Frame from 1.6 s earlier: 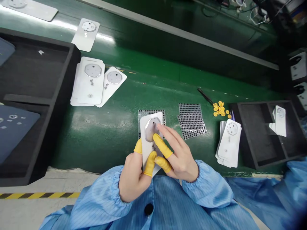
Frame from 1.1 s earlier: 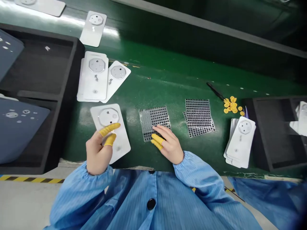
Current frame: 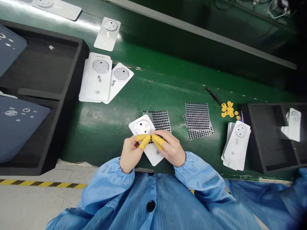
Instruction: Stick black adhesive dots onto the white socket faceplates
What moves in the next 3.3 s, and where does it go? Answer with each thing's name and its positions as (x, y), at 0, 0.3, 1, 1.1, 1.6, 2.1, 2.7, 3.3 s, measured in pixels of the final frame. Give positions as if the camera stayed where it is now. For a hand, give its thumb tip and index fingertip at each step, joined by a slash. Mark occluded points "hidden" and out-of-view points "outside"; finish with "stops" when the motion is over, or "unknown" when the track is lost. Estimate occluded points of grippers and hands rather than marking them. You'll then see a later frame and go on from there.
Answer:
white faceplate: (148, 140) (149, 141) (147, 145) (149, 146) (150, 149) (158, 152) (154, 154) (155, 156)
left hand: (152, 139)/(152, 137) (152, 140)/(151, 137) (149, 157)/(138, 125) (148, 157)/(134, 123) (150, 157)/(149, 146) (156, 154)/(145, 119) (153, 142)/(153, 135) (155, 154)/(159, 148)
right hand: (158, 141)/(151, 140) (156, 137)/(152, 134) (152, 152)/(140, 146) (152, 155)/(143, 147) (150, 152)/(143, 136) (164, 142)/(164, 124) (163, 144)/(172, 127) (165, 148)/(172, 134)

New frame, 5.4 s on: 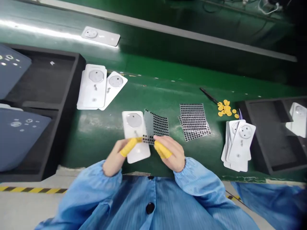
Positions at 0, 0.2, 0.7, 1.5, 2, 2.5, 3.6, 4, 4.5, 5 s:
white faceplate: hidden (138, 137) (140, 135) (139, 135) (98, 138) (119, 147) (128, 145) (133, 143) (111, 144) (131, 153)
sheet of black adhesive dots: (156, 127) (148, 133) (147, 131) (146, 134) (146, 134) (131, 128) (131, 128) (131, 128) (146, 133) (147, 135)
right hand: (159, 147)/(156, 140) (152, 153)/(148, 146) (153, 143)/(148, 141) (149, 143)/(145, 141) (152, 140)/(148, 136) (159, 151)/(147, 140) (152, 158)/(146, 141) (159, 142)/(165, 120) (151, 144)/(149, 134) (153, 150)/(148, 142)

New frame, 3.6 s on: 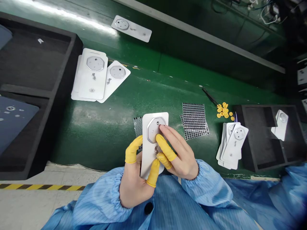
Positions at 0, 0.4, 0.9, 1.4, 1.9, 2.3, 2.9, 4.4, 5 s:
white faceplate: (154, 145) (154, 143) (117, 141) (142, 151) (141, 153) (98, 141) (144, 160) (149, 159) (147, 163)
sheet of black adhesive dots: (138, 128) (138, 128) (149, 131) (151, 133) (144, 129) (151, 129) (151, 123) stops
left hand: (159, 161)/(146, 137) (155, 154)/(143, 129) (119, 132)/(108, 121) (148, 142)/(150, 140) (146, 143)/(151, 137) (104, 134)/(85, 116) (147, 157)/(149, 151) (151, 158)/(156, 156) (151, 157)/(156, 151)
right hand: (159, 157)/(156, 140) (167, 141)/(175, 119) (153, 142)/(152, 131) (156, 148)/(154, 139) (153, 138)/(148, 136) (160, 129)/(157, 126) (153, 157)/(147, 147) (161, 161)/(154, 153) (158, 163)/(150, 148)

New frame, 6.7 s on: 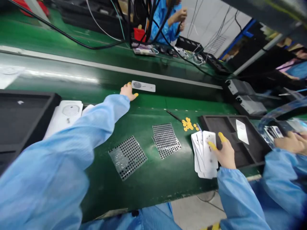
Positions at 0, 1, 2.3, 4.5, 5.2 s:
white faceplate: (144, 86) (145, 145) (126, 178) (131, 183) (135, 194)
sheet of black adhesive dots: (128, 158) (128, 158) (125, 157) (116, 156) (116, 156)
right hand: (210, 141)/(217, 133) (143, 151)/(142, 146) (123, 174)/(118, 175) (110, 189)/(102, 177) (112, 190)/(102, 182)

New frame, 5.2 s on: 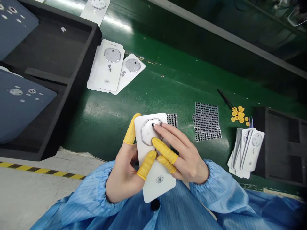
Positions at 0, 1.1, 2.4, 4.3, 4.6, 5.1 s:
white faceplate: (155, 157) (151, 152) (131, 129) (122, 131) (122, 131) (127, 127)
purple tweezers: (252, 123) (252, 123) hidden hidden (127, 173) (129, 123)
black tweezers: (225, 99) (225, 99) (237, 89) (231, 116) stops
left hand: (161, 159)/(139, 118) (157, 142)/(153, 130) (125, 130)/(124, 117) (135, 141)/(151, 125) (144, 160)/(152, 157) (128, 134)/(129, 134)
right hand: (162, 157)/(153, 145) (162, 144)/(165, 131) (233, 87)/(231, 85) unknown

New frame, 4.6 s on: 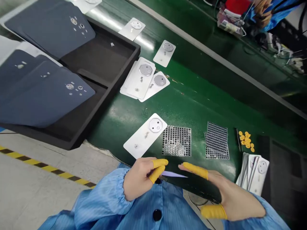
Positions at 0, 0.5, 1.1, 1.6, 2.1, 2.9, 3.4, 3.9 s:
white faceplate: (145, 136) (149, 132) (151, 131) (150, 131) (148, 131) (145, 139) hidden hidden
purple tweezers: (170, 174) (160, 131) (160, 130) (162, 131) (191, 109) (232, 139) stops
left hand: (166, 167)/(171, 166) (148, 139)/(148, 139) (146, 142)/(146, 144) (144, 145)/(146, 145) (143, 145)/(146, 144) (149, 137)/(141, 118) unknown
right hand: (193, 206)/(181, 169) (179, 148)/(165, 142) (173, 144)/(167, 143) (169, 145)/(167, 146) (190, 117)/(183, 111) (161, 132)/(159, 126) unknown

